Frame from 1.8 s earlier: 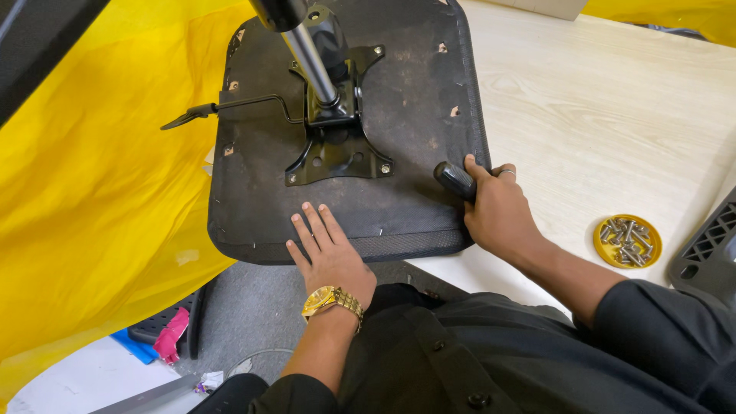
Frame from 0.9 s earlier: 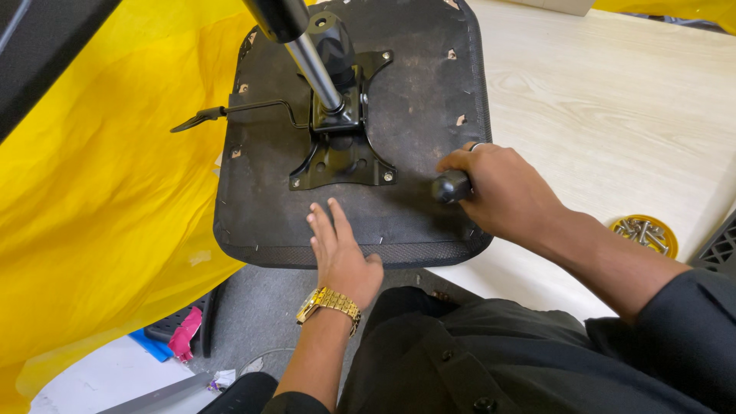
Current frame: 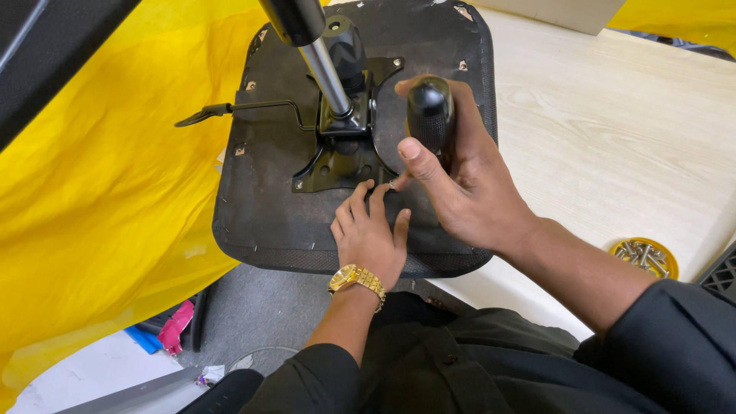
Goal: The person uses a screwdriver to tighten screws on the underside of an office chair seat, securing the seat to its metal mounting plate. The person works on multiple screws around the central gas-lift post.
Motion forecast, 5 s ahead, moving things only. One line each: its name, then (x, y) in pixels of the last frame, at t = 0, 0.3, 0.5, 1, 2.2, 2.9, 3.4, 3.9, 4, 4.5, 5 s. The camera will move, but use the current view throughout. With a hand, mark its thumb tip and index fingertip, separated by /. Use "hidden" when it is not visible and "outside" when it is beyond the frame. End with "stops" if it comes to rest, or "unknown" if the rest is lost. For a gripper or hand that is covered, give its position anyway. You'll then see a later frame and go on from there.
black-handled screwdriver: (432, 138) (443, 129) (438, 132) (451, 124) (398, 222) (387, 257) (385, 265) (385, 246) (381, 218) (408, 146) (424, 139)
left hand: (407, 214)/(383, 186) (398, 219)/(388, 184) (388, 209)/(385, 188) (287, 160)/(331, 169) (330, 58)/(354, 108) (396, 74)/(405, 114) (324, 77)/(378, 111) (358, 129)/(375, 165) (368, 160)/(363, 167) (383, 206)/(367, 174) (373, 208)/(368, 179)
right hand: (406, 148)/(408, 95) (410, 139)/(432, 78) (411, 137)/(463, 48) (427, 117)/(465, 51) (395, 233)/(328, 173) (372, 276)/(304, 221) (361, 300)/(292, 228) (349, 277)/(304, 230) (355, 249)/(330, 203) (381, 166)/(390, 95) (411, 148)/(419, 86)

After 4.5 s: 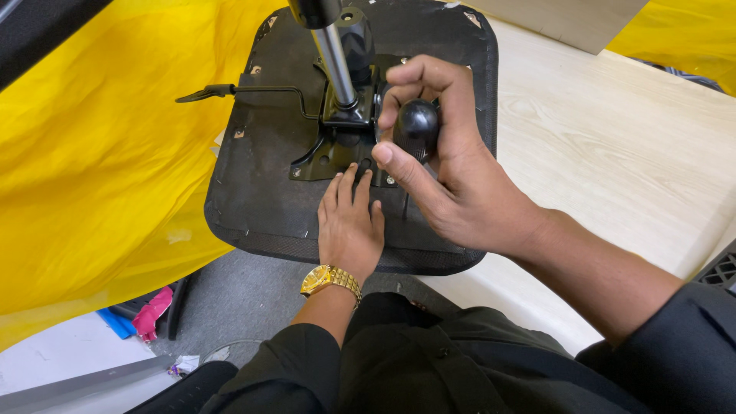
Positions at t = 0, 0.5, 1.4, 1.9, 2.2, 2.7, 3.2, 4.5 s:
black-handled screwdriver: (415, 141) (430, 137) (448, 124) (444, 121) (413, 133) (439, 121) (409, 127) (408, 148)
left hand: (378, 204)/(365, 171) (368, 205)/(366, 176) (372, 213)/(384, 177) stops
right hand: (386, 159)/(402, 89) (417, 145)/(430, 84) (453, 116)/(475, 66) (448, 117)/(463, 64) (402, 144)/(393, 100) (439, 106)/(442, 51) (400, 129)/(389, 67) (416, 131)/(418, 102)

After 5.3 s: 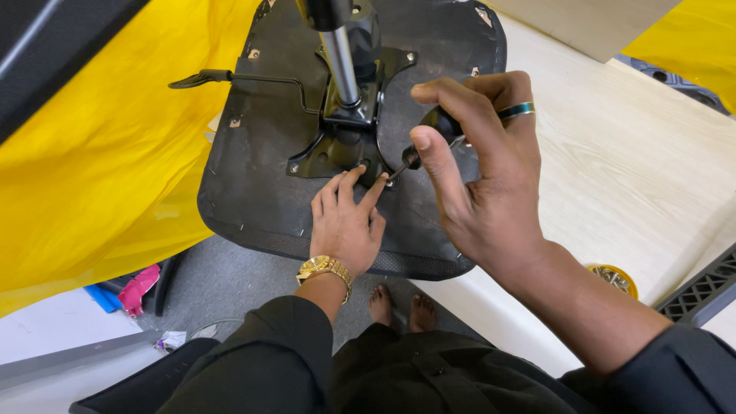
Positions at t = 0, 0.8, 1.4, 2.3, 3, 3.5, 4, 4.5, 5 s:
black-handled screwdriver: (423, 144) (413, 136) (385, 135) (375, 156) (445, 140) (450, 156) (410, 170) (419, 152) (437, 160)
silver screw: (390, 182) (368, 184) (356, 181) (353, 196) (388, 186) (389, 187) (387, 187) (353, 196) (359, 196)
left hand: (376, 214)/(383, 177) (373, 209)/(383, 176) (371, 209)/(382, 175) (385, 186)/(384, 174) (384, 189)/(385, 180) stops
right hand: (410, 128)/(423, 87) (407, 130)/(421, 76) (387, 119)/(379, 87) (368, 145)/(372, 106) (488, 81)/(499, 62) (497, 107)/(506, 99) (436, 141)/(433, 117) (426, 141)/(456, 91) (452, 149)/(490, 111)

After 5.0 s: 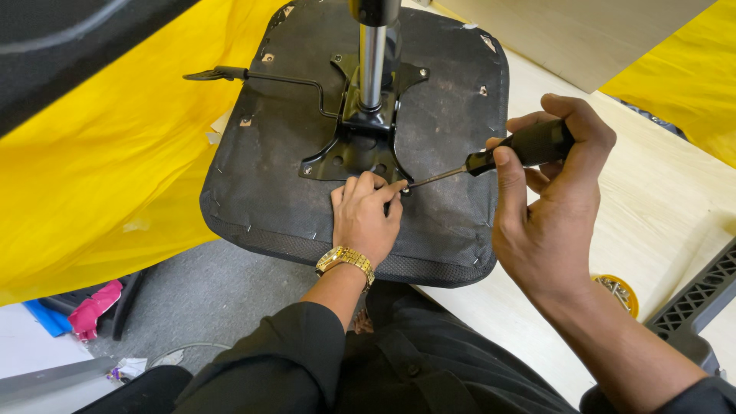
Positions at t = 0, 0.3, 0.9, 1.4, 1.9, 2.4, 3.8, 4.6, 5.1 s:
black-handled screwdriver: (488, 159) (489, 159) (489, 147) (499, 147) (502, 147) (488, 137) (451, 132) (435, 128) (446, 129)
right hand: (501, 150)/(550, 114) (503, 148)/(553, 114) (498, 132)/(551, 84) (505, 126)/(566, 97) (504, 115)/(576, 97) (482, 99)/(547, 76) (467, 108)/(472, 62) (450, 105)/(445, 64) (468, 106)/(457, 59)

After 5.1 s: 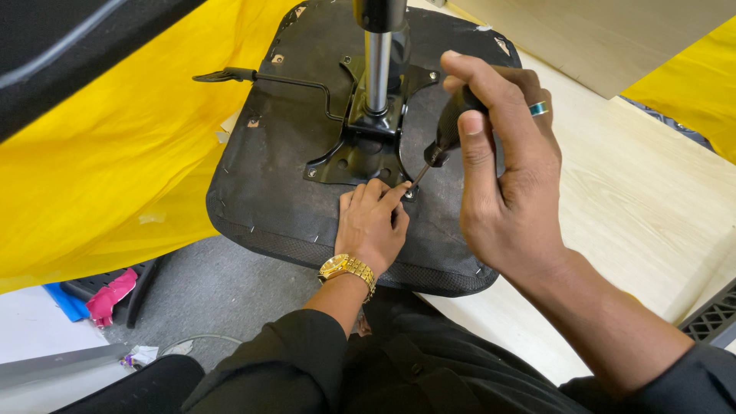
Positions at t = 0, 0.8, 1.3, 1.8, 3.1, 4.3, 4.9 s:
black-handled screwdriver: (442, 143) (456, 148) (461, 150) (450, 143) (442, 150) (429, 169) (454, 152)
left hand: (402, 205)/(408, 183) (400, 207)/(404, 190) (403, 206)/(407, 188) (402, 208)/(409, 186) (399, 208)/(409, 188) (398, 210)/(399, 199) (398, 210)/(407, 188)
right hand: (465, 120)/(455, 71) (472, 133)/(477, 78) (481, 132)/(470, 97) (470, 125)/(458, 77) (427, 151)/(427, 112) (407, 192)/(398, 158) (455, 143)/(464, 98)

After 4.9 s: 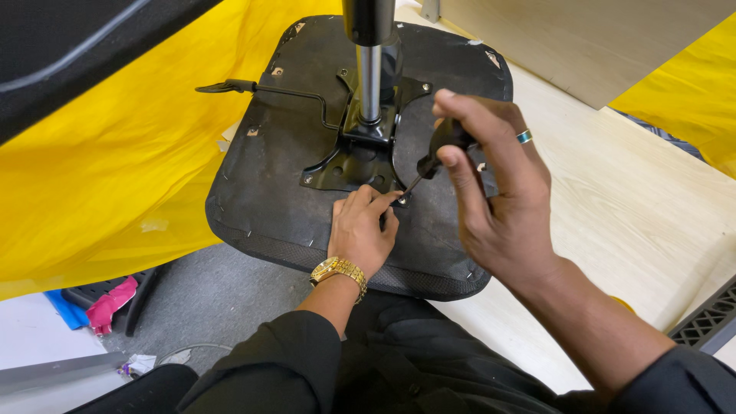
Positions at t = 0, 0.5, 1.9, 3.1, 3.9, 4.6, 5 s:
black-handled screwdriver: (437, 155) (509, 152) (434, 212) stops
left hand: (391, 214)/(400, 193) (391, 211)/(398, 194) (402, 215)/(404, 196) (408, 203)/(398, 200) (409, 207)/(401, 189) (409, 200)/(396, 201) (408, 197)/(391, 192)
right hand: (438, 147)/(445, 105) (568, 93)/(570, 69) (425, 208)/(460, 166) (428, 213)/(459, 166) stops

